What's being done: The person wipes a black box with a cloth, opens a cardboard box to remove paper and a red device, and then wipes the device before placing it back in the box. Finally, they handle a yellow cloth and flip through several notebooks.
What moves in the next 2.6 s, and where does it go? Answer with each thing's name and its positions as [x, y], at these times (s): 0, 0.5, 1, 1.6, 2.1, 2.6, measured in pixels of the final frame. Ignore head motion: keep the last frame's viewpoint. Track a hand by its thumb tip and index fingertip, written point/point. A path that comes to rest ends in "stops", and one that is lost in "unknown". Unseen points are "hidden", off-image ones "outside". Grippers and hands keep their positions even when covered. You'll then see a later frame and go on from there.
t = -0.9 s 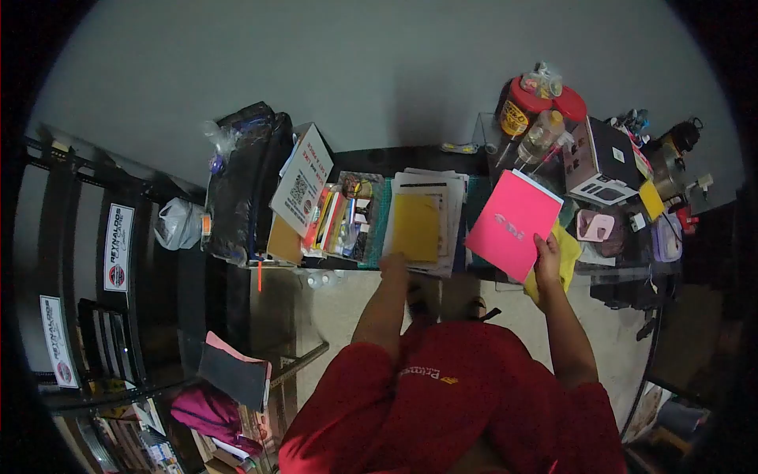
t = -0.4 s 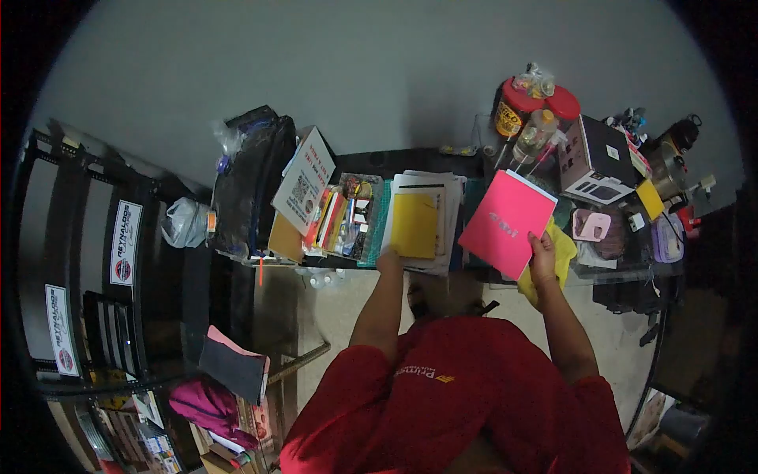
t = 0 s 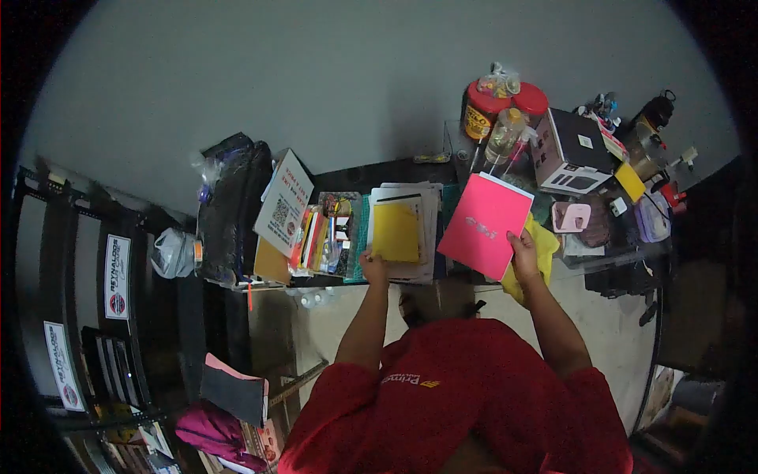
pink notebook: [486, 226] [493, 228] [589, 235] [519, 243] [504, 249] [510, 246]
small yellow notebook: [396, 232] [400, 225] [476, 193] hidden hidden hidden
left hand: [380, 251]/[371, 250] [388, 247]/[388, 239] [455, 173]/[451, 162] [533, 272]/[524, 238] [521, 281]/[510, 244] [481, 244]/[480, 229]
right hand: [510, 234]/[507, 225] [524, 232]/[519, 224] [621, 250]/[619, 238] [556, 250]/[547, 243] [535, 252]/[522, 251] [546, 246]/[537, 244]

